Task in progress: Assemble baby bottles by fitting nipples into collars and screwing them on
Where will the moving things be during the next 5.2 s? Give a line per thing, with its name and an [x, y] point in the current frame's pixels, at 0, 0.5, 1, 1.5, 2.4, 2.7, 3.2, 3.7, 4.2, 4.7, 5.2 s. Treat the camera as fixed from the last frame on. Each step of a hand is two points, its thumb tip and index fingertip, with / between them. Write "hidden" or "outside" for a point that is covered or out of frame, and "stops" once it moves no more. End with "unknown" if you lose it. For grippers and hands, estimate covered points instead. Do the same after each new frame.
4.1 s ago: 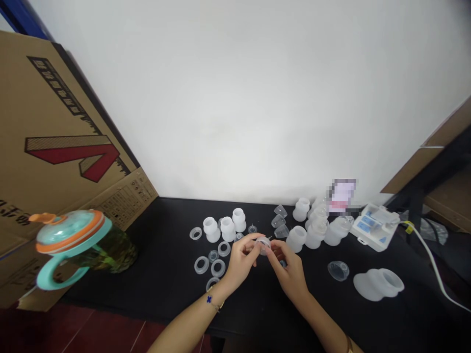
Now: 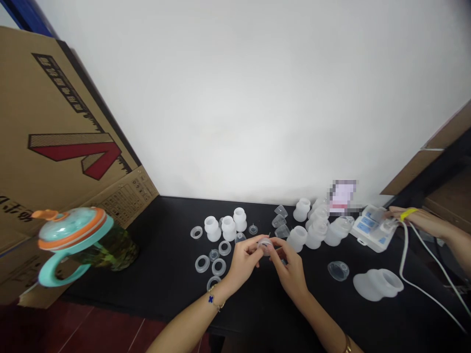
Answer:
left hand: [264, 247]/[269, 239] [265, 246]/[268, 235] [264, 243]/[259, 236] [266, 245]/[260, 242] stops

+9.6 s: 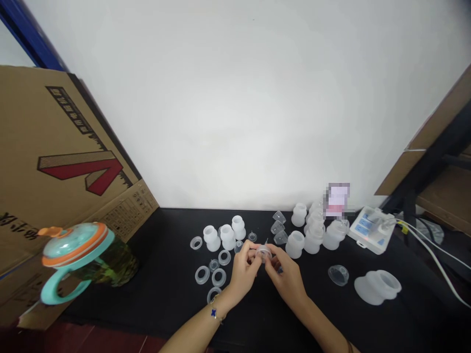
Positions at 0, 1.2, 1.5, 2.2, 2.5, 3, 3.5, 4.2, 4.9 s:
left hand: [262, 251]/[261, 253] [262, 253]/[259, 247] [263, 251]/[265, 256] [263, 251]/[262, 260] [263, 252]/[262, 261] [263, 254]/[259, 264] stops
right hand: [266, 257]/[263, 248] [266, 255]/[263, 252] [266, 254]/[262, 251] [265, 254]/[262, 250] [265, 254]/[262, 250] [266, 256]/[262, 254] stops

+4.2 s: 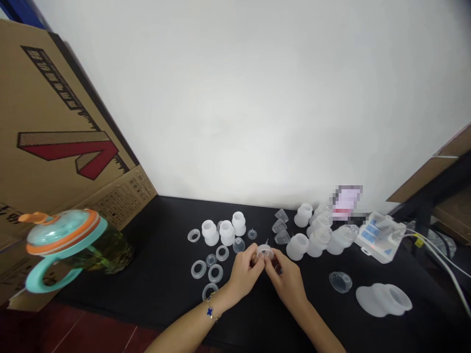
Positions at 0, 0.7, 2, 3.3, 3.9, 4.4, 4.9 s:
left hand: [264, 255]/[256, 264] [264, 255]/[256, 265] [263, 255]/[256, 264] [263, 251]/[266, 264] [264, 252]/[266, 266] [264, 251]/[262, 270] [265, 254]/[267, 250]
right hand: [266, 256]/[262, 256] [265, 257]/[263, 257] [266, 258]/[264, 257] [264, 256]/[263, 258] [264, 257]/[265, 264] [266, 256]/[269, 247] [268, 256]/[265, 253]

